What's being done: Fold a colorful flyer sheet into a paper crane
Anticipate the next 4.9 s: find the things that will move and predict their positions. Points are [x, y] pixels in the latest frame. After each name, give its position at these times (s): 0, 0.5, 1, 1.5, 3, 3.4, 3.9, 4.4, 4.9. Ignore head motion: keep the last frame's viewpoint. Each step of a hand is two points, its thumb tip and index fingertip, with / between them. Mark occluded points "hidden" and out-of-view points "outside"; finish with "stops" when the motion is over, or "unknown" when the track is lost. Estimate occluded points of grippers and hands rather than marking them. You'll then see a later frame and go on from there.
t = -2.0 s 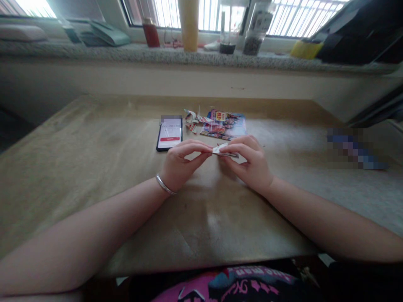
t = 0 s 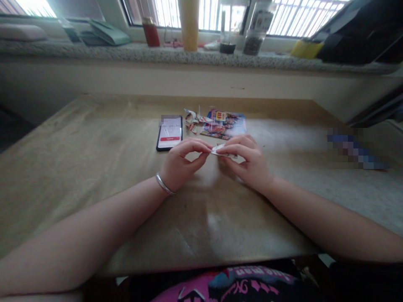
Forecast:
left hand: [208, 153]/[209, 154] [211, 154]/[211, 154] [212, 156]/[213, 157] [211, 155]/[210, 159] [215, 161]/[210, 164] [215, 160]/[207, 164] [213, 158]/[207, 163] [204, 155]/[203, 158] [204, 154]/[203, 157]
right hand: [222, 157]/[218, 153] [224, 156]/[224, 155] [222, 157]/[221, 160] [220, 158]/[220, 162] [221, 161]/[218, 163] [224, 158]/[222, 161] [228, 158]/[227, 160] [230, 156]/[229, 156] [232, 142]/[236, 147]

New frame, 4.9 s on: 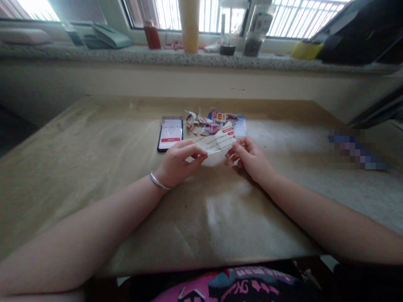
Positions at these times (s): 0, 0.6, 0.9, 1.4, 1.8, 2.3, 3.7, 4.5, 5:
folded white and red flyer sheet: [217, 143] [219, 155] [218, 150] [216, 152] [214, 148] [213, 144] [213, 149] stops
left hand: [205, 155]/[204, 158] [206, 167]/[205, 169] [204, 163]/[211, 142] [204, 155]/[195, 130] [204, 153]/[204, 143] [207, 151]/[207, 151] [214, 154]/[211, 155] [212, 162]/[214, 157] [213, 163]/[214, 158]
right hand: [232, 143]/[236, 148] [228, 147]/[233, 150] [230, 144]/[235, 147] [228, 147]/[231, 148] [226, 148]/[234, 144] [224, 145]/[228, 150] [220, 152]/[219, 155] [213, 163]/[217, 157] [214, 164]/[216, 156]

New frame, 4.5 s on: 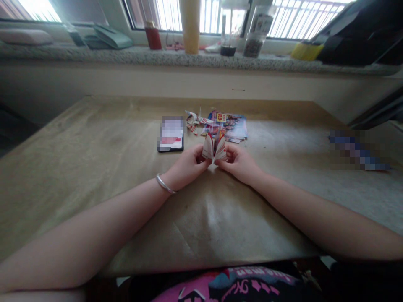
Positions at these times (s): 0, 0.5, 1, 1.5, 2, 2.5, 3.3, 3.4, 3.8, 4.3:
folded white and red flyer sheet: [213, 149] [215, 149] [214, 150] [212, 152] [210, 152] [210, 156] [210, 156] [210, 157] [210, 159] [211, 161]
left hand: [213, 162]/[214, 157] [213, 163]/[214, 158] [212, 156]/[212, 162] [212, 152]/[209, 150] [210, 152]/[208, 147] [211, 153]/[208, 150] [212, 155]/[207, 154] [213, 156]/[209, 154] [214, 156]/[210, 154] [211, 156]/[211, 156]
right hand: [213, 164]/[217, 157] [215, 164]/[217, 156] [216, 155]/[220, 156] [212, 160]/[213, 159] [212, 153]/[217, 154] [212, 156]/[216, 158] [217, 154]/[220, 155] [216, 156]/[219, 155] [215, 155]/[217, 156] [215, 158]/[218, 158]

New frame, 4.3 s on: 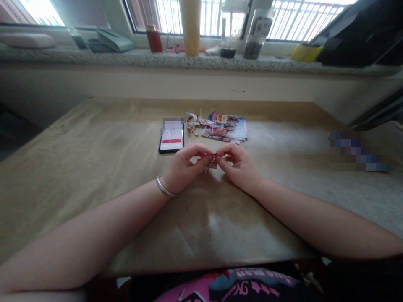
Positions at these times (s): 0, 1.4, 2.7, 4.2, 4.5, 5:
left hand: [211, 157]/[212, 157] [209, 161]/[212, 160] [214, 161]/[216, 147] [207, 163]/[208, 156] [206, 164]/[211, 158] [206, 165]/[209, 163]
right hand: [216, 159]/[218, 159] [217, 162]/[217, 160] [213, 156]/[217, 155] [213, 160]/[209, 152] [213, 161]/[207, 153] [210, 168]/[208, 153]

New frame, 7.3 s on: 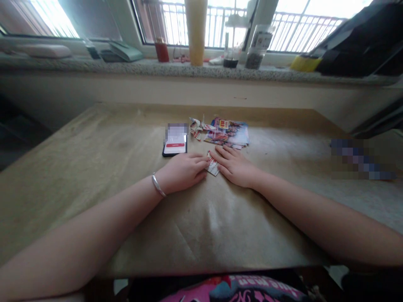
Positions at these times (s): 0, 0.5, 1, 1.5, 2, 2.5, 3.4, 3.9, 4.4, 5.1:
left hand: [206, 174]/[212, 166] [204, 179]/[214, 168] [203, 173]/[208, 174] [202, 173]/[204, 175] [203, 167]/[208, 162] [203, 167]/[199, 168] [200, 167]/[200, 169] [201, 167]/[203, 169] [201, 168]/[202, 169] [197, 164]/[199, 166]
right hand: [217, 166]/[210, 153] [220, 172]/[212, 170] [219, 174]/[220, 174] [215, 177]/[224, 173] [217, 171]/[217, 164] [219, 169]/[217, 170] [221, 166]/[218, 164] [217, 168]/[217, 169] [217, 168]/[219, 171] [218, 169]/[218, 172]

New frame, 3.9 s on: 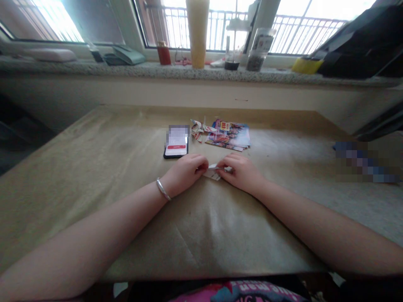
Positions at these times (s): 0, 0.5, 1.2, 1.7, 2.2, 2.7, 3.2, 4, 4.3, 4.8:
right hand: [219, 171]/[218, 171] [219, 171]/[221, 174] [220, 171]/[220, 175] [225, 171]/[226, 172] [229, 171]/[231, 174] [231, 172]/[232, 174] [221, 170]/[222, 173] [223, 171]/[223, 173] [224, 171]/[225, 170] [225, 168]/[221, 171]

